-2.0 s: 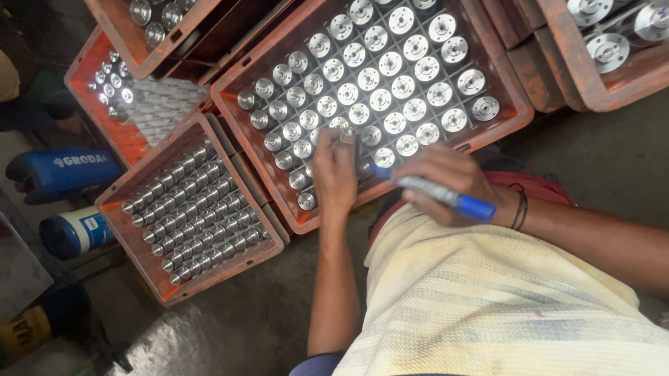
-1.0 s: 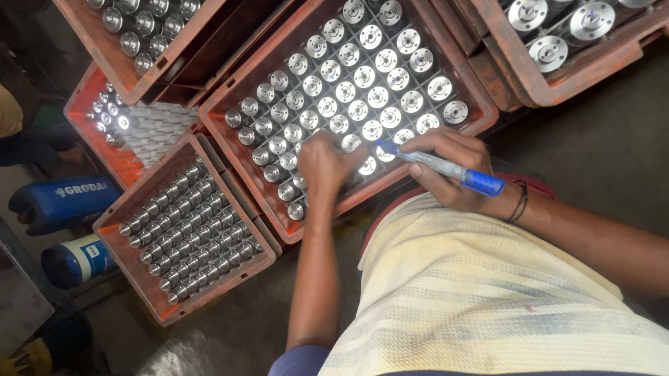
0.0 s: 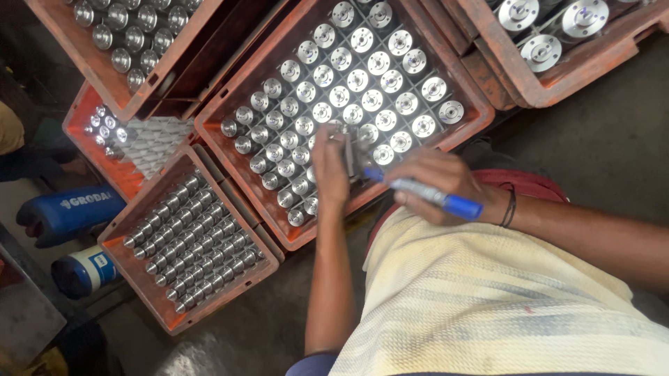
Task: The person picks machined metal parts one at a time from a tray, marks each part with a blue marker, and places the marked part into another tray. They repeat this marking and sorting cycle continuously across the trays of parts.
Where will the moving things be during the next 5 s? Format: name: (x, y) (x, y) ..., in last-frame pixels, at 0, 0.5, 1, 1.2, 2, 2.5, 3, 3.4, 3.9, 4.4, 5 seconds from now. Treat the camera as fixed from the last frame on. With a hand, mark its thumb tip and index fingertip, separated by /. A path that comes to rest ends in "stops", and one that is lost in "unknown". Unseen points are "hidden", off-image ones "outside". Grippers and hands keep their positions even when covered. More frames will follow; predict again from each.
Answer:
blue marker: (423, 192) (451, 163) (426, 199) (432, 194) (476, 157) (478, 156) (475, 153) (441, 180) (456, 171) (477, 156) (477, 155)
machined steel cylinder: (350, 153) (358, 138) hidden hidden hidden hidden hidden hidden hidden hidden hidden
machined steel cylinder: hidden hidden (366, 140) (364, 144) (372, 121) (381, 128) hidden hidden hidden hidden hidden
left hand: (350, 133)/(352, 128) (379, 135)/(354, 138) (347, 118)/(368, 117) (368, 123)/(364, 119) (379, 122)/(365, 122) (368, 137)/(351, 115) (391, 122)/(372, 137) (355, 97)/(379, 103) (380, 110)/(378, 105) (380, 125)/(369, 118) (405, 150)/(390, 132)
right hand: (400, 192)/(392, 180) (424, 159)/(419, 142) (406, 189)/(401, 177) (409, 194)/(403, 179) (445, 150)/(441, 134) (448, 148)/(444, 132) (445, 146)/(442, 130) (414, 174)/(411, 161) (427, 165)/(424, 147) (447, 145)/(443, 130) (448, 148)/(444, 131)

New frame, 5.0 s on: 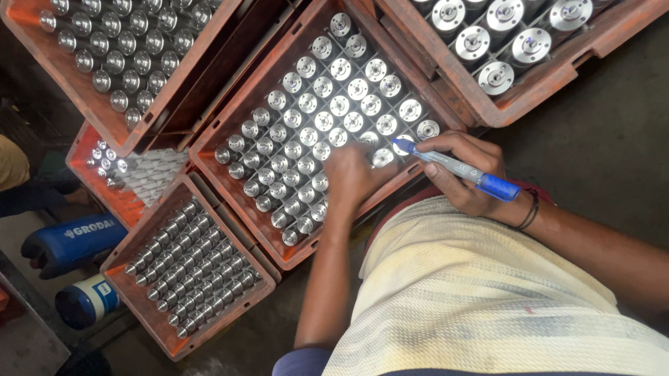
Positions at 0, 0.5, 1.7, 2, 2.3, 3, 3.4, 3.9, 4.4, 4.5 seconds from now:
blue marker: (457, 169) (423, 205) (446, 182) (427, 184) (424, 202) (443, 183) (410, 219) (417, 203) (426, 191) (426, 190)
machined steel cylinder: (382, 159) (366, 149) (385, 160) stops
machined steel cylinder: hidden hidden (344, 159) (360, 158) (360, 160) hidden hidden hidden hidden hidden
machined steel cylinder: hidden hidden hidden hidden hidden (350, 184) (339, 173) (344, 176) (331, 192) hidden
left hand: (392, 166)/(378, 149) (355, 132)/(369, 130) (333, 147)/(339, 138) (338, 137)/(364, 138) (357, 139)/(355, 130) (366, 191)/(342, 188) (316, 156)/(337, 155) (342, 157)/(340, 146) (326, 187)/(323, 183) (340, 195)/(327, 193)
right hand: (428, 163)/(424, 148) (401, 206)/(395, 191) (417, 178)/(411, 161) (400, 184)/(396, 168) (403, 204)/(396, 191) (416, 181)/(410, 164) (391, 220)/(383, 206) (392, 204)/(383, 194) (399, 191)/(391, 174) (398, 191)/(391, 173)

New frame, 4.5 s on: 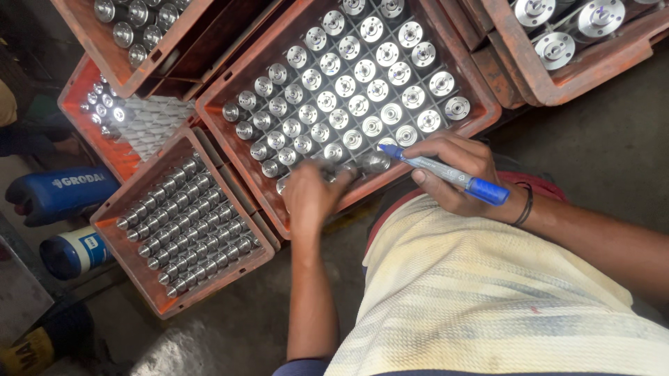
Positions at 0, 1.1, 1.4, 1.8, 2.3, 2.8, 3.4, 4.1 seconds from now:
blue marker: (444, 172) (413, 206) (425, 182) (424, 180) (402, 199) (402, 188) (409, 184) (388, 206)
machined steel cylinder: (331, 173) (344, 161) (320, 178) hidden hidden hidden hidden hidden
machined steel cylinder: hidden hidden hidden (313, 190) (333, 170) (324, 179) hidden hidden
machined steel cylinder: hidden hidden hidden hidden hidden hidden (292, 204) (321, 189)
left hand: (348, 170)/(334, 167) (336, 145)/(348, 139) (309, 167)/(316, 161) (327, 189)/(310, 172) (311, 153)/(326, 147) (328, 175)/(324, 168) (303, 201)/(295, 183) (310, 171)/(309, 152)
right hand: (415, 170)/(410, 151) (392, 210)/(381, 195) (401, 182)/(394, 163) (397, 179)/(390, 162) (377, 204)/(369, 193) (377, 192)/(368, 177) (379, 184)/(371, 167) (367, 212)/(356, 201)

